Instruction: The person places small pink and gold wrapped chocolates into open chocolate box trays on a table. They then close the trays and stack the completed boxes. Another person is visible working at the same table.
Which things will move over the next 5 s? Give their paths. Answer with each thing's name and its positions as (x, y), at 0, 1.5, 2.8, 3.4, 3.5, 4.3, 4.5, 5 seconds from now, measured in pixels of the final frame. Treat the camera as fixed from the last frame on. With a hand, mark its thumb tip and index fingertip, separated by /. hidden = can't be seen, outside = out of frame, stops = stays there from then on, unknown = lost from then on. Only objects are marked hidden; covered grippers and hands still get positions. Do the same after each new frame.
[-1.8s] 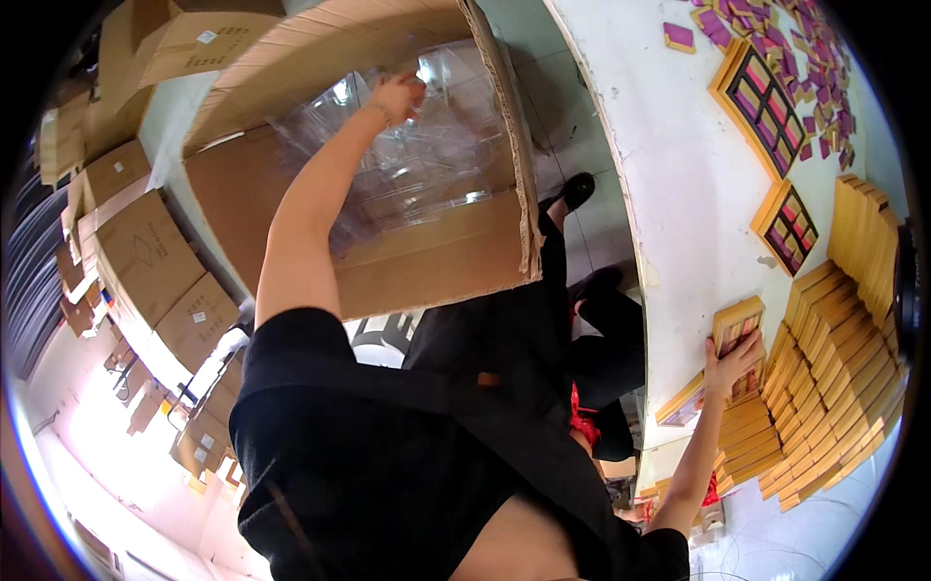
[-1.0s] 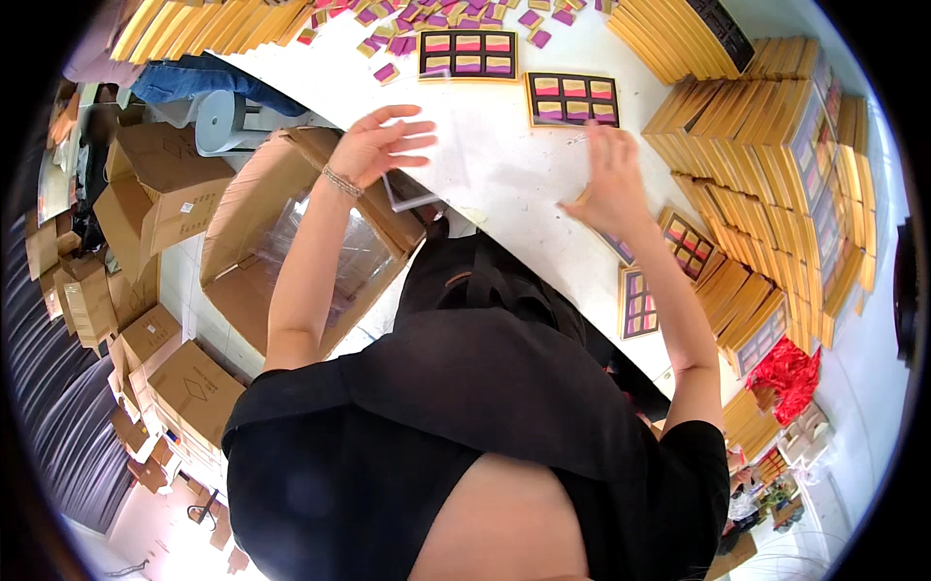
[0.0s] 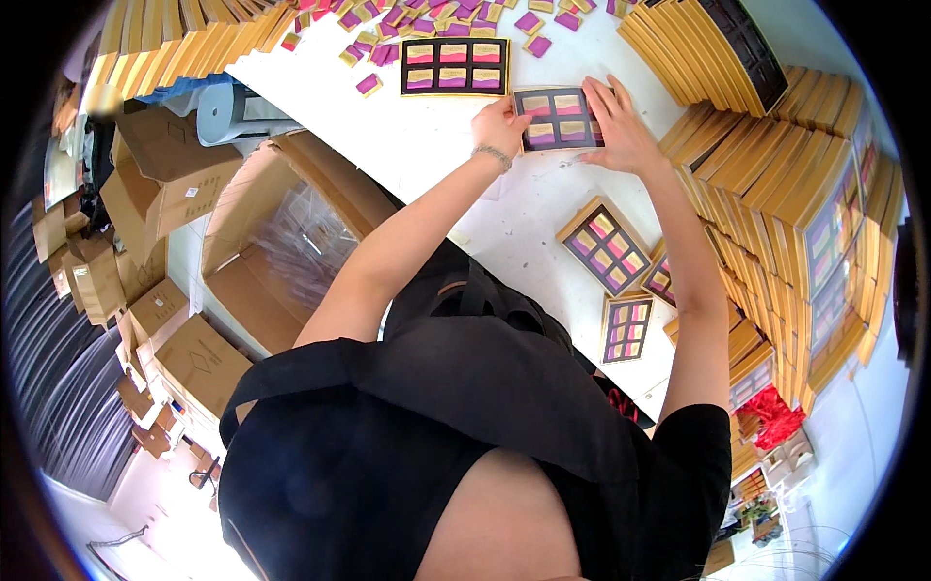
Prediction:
filled six-piece chocolate box: (557, 119) (592, 151) (592, 151) hidden hidden hidden hidden hidden
filled six-piece chocolate box: (454, 67) (450, 74) (580, 158) (665, 292) (678, 295) (663, 354) (640, 377) (685, 334)
clear plastic lid: (557, 119) (576, 165) hidden hidden hidden hidden hidden hidden
clear plastic lid: hidden (426, 89) (586, 165) (659, 281) (669, 278) (654, 331) (629, 353) (676, 310)
left hand: (530, 121)/(519, 109) (434, 119)/(429, 51) (550, 141)/(546, 124) (627, 283)/(631, 263) (655, 285)/(654, 268) (656, 299)/(652, 290) (637, 349)/(636, 335) (670, 242)/(642, 246)
right hand: (588, 152)/(587, 84) (481, 130)/(454, 47) (616, 172)/(627, 174) (665, 296)/(670, 290) (702, 298)/(695, 288) (676, 370)/(667, 339) (649, 395)/(637, 362) (648, 364)/(649, 326)

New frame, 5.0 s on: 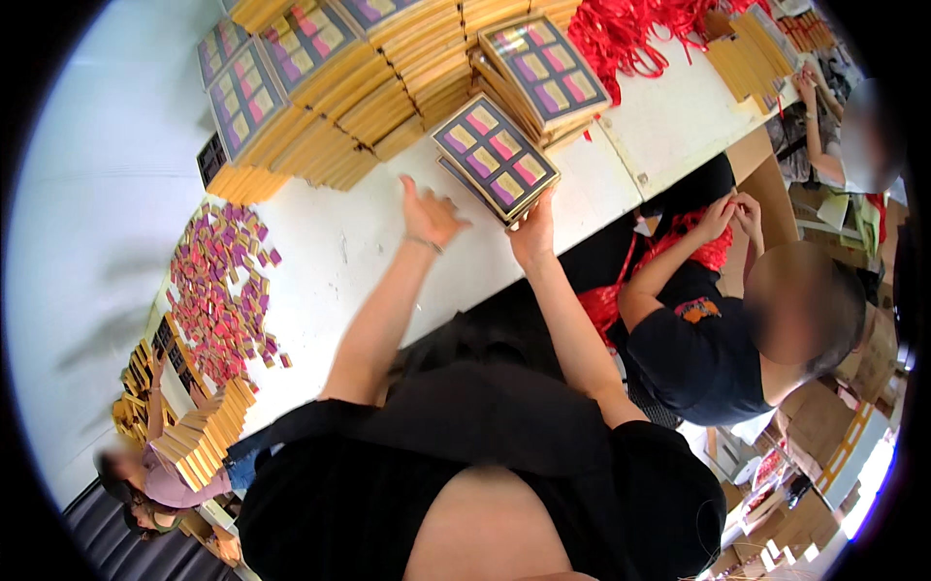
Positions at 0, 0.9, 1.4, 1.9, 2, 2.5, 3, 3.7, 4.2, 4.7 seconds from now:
filled six-piece chocolate box: (495, 154) (494, 100) (450, 188) (450, 188) (450, 188) (450, 188) hidden hidden hidden hidden
clear plastic lid: (495, 154) (519, 113) hidden hidden hidden (240, 264) hidden hidden hidden hidden
tall stack of filled gold boxes: (193, 447) (193, 447) (193, 447) (178, 459) (185, 464) (198, 348) (498, 56) (581, 29) (543, 53) (545, 44)
left hand: (402, 175)/(438, 187) (456, 96)/(482, 90) (321, 328)/(333, 318) (194, 476)/(197, 454) (193, 488)/(195, 454) (231, 364)/(251, 330) (489, 95)/(448, 66) (566, 125)/(527, 64) (578, 140)/(544, 50) (524, 85)/(443, 64)
right hand: (560, 190)/(530, 179) (645, 101)/(623, 88) (359, 109)/(355, 72) (156, 442)/(169, 430) (159, 446)/(172, 445) (197, 304)/(202, 275) (584, 8)/(534, 27) (609, 32)/(593, 23) (580, 62)/(596, 37) (615, 50)/(641, 42)

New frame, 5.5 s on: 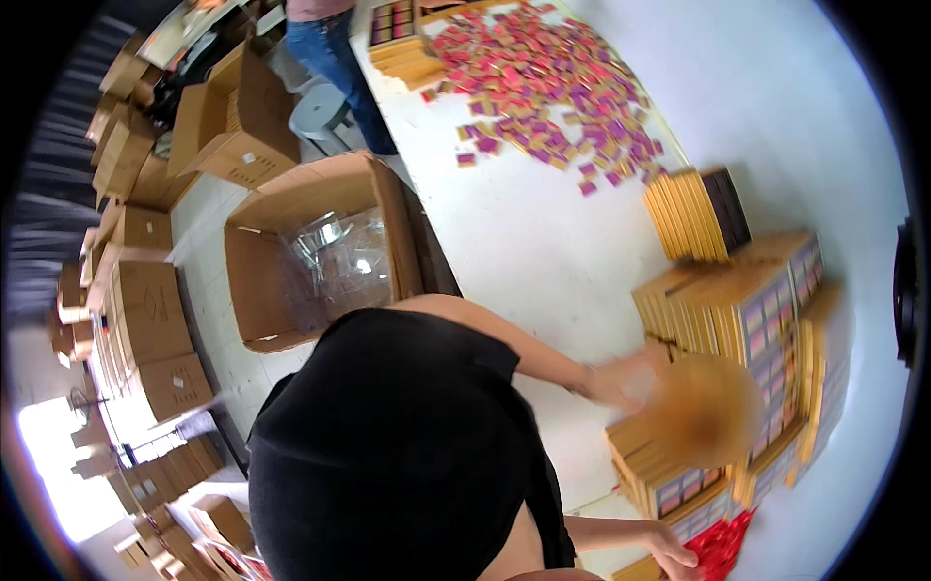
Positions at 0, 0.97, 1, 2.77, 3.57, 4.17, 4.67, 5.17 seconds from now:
short stack of filled gold boxes: (403, 39) (406, 42) (405, 45) (674, 430) stops
gold box with brown tray: (724, 209) (724, 209) (724, 209) (724, 209) (724, 209) (727, 196) (652, 226) (622, 285)
left hand: (637, 397)/(650, 348) (362, 36)/(391, 34) (360, 36)/(390, 34) (655, 376)/(653, 400) (654, 203)/(683, 164) (666, 207)/(688, 183) (606, 189)/(606, 212) (579, 213)/(589, 234)
right hand: (707, 478)/(718, 493) (432, 19)/(408, 38) (432, 20)/(409, 37) (608, 465)/(591, 436) (709, 220)/(753, 197) (704, 239)/(742, 200) (633, 271)/(662, 213) (591, 318)/(651, 267)

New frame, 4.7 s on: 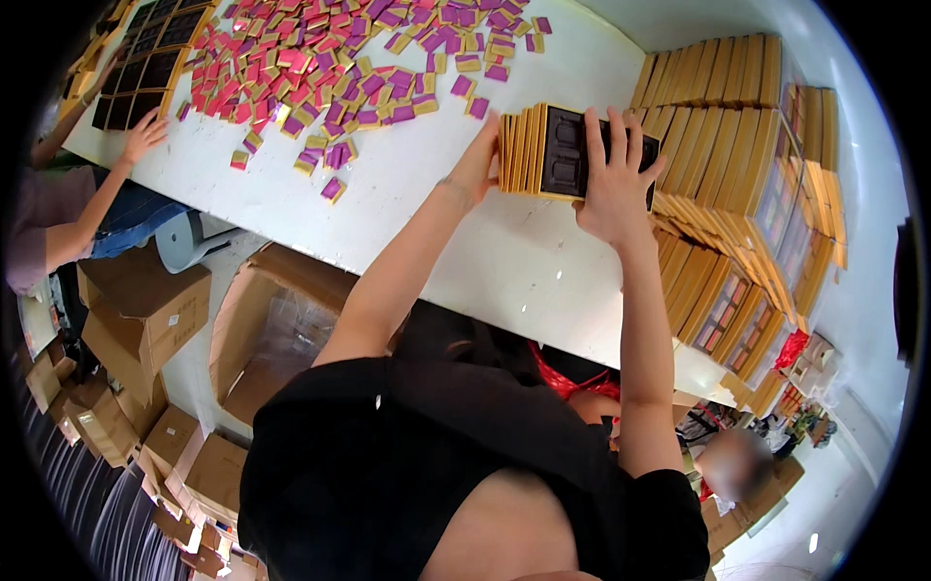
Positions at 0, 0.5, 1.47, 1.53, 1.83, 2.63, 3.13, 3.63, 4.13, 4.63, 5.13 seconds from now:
gold box with brown tray: (599, 157) (613, 287) (548, 244) (533, 247) (420, 190) (514, 308) (476, 315) (395, 255) (564, 93) (545, 111) (542, 114)
gold box with brown tray: hidden (555, 153) (555, 153) (555, 153) (555, 153) (555, 153) (555, 153) (555, 153) (555, 153) (548, 173) (536, 161)
left hand: (499, 109)/(512, 120) (492, 167)/(515, 169) (492, 172)/(518, 164) (452, 173)/(485, 167) (327, 162)/(368, 150) (464, 277)/(460, 260) (431, 302)/(424, 281) (352, 270)/(348, 258) (524, 71)/(505, 66) (549, 151)/(549, 116) (503, 61)/(510, 41)
right hand: (592, 188)/(591, 109) (586, 284)/(627, 217) (598, 220)/(585, 205) (580, 217)/(565, 199) (465, 156)/(448, 152) (548, 293)/(538, 277) (505, 295)/(513, 269) (505, 268)/(530, 235) (500, 278)/(514, 244) (513, 271)/(523, 241) (525, 46)/(534, 33)

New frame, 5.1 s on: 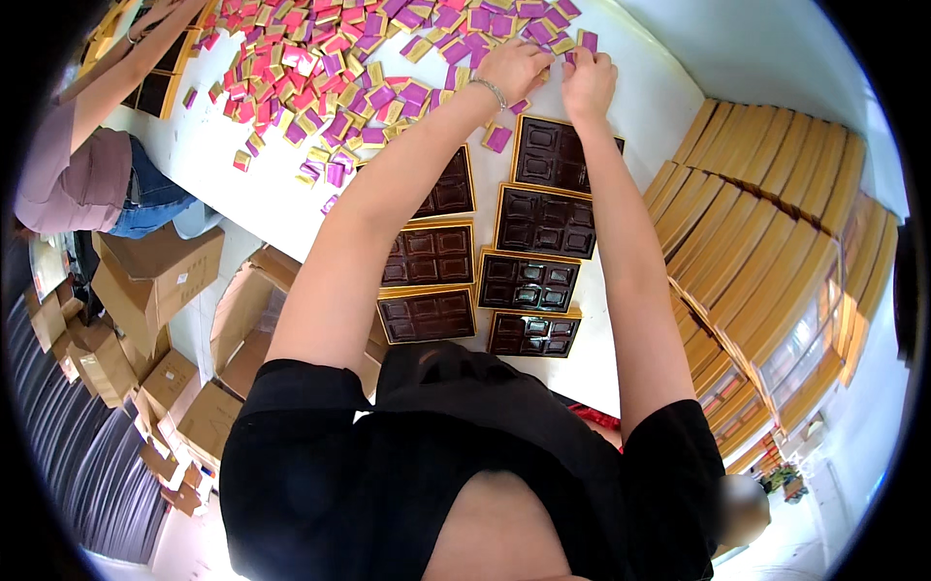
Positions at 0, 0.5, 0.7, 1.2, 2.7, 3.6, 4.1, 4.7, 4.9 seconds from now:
purple and gold wrapped chocolate: (547, 55) (546, 169) hidden hidden (545, 163) stops
purple and gold wrapped chocolate: (573, 55) (575, 99) (576, 118) (575, 172) stops
purple and gold wrapped chocolate: hidden hidden hidden hidden hidden hidden (561, 58) (556, 59) (576, 94)
left hand: (540, 81)/(552, 58) (545, 160)/(534, 146) (543, 198)/(542, 156) (536, 191)/(549, 157) (542, 127)/(546, 120) (547, 140)/(555, 129) (541, 135)/(521, 137) (537, 104)/(511, 104) (517, 62)/(525, 52)
right hand: (569, 65)/(582, 52) (563, 187)/(559, 167) (559, 195)/(559, 171) (531, 81)/(522, 67) (578, 161)/(577, 143) (557, 173)/(572, 143) (540, 171)/(558, 134) (554, 62)/(565, 51) (558, 78)/(582, 72)

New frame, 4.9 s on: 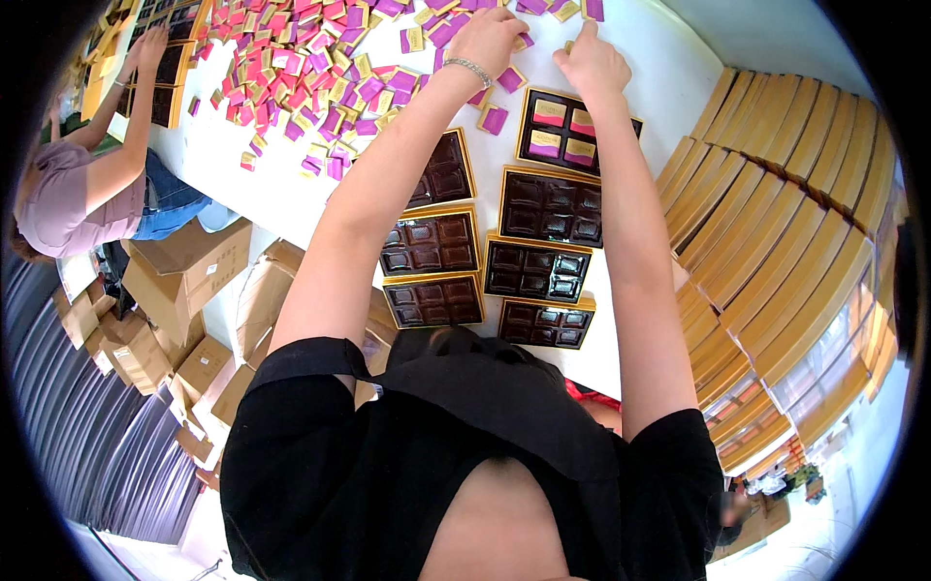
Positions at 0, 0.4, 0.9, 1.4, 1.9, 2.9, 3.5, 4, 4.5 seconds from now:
purple and gold wrapped chocolate: (578, 68) (615, 133) hidden hidden hidden hidden hidden hidden hidden
pink and gold wrapped chocolate: hidden hidden hidden hidden hidden hidden (359, 58) (623, 134) (621, 126)
pink and gold wrapped chocolate: hidden hidden hidden hidden hidden hidden (320, 97) (390, 101) (495, 121)
left hand: (512, 39)/(519, 27) (461, 40)/(447, 11) (445, 25)/outside (231, 93)/(219, 106) (265, 84)/(240, 82) (318, 123)/(289, 79) (328, 105)/(313, 86) (352, 106)/(329, 91) (502, 134)/(501, 106)
right hand: (559, 53)/(586, 45) (618, 127)/(642, 143) (600, 149)/(630, 118) (347, 9)/(362, 26) (294, 48)/(303, 37) (334, 94)/(302, 77) (355, 63)/(347, 51) (606, 127)/(617, 123) (577, 153)/(574, 140)

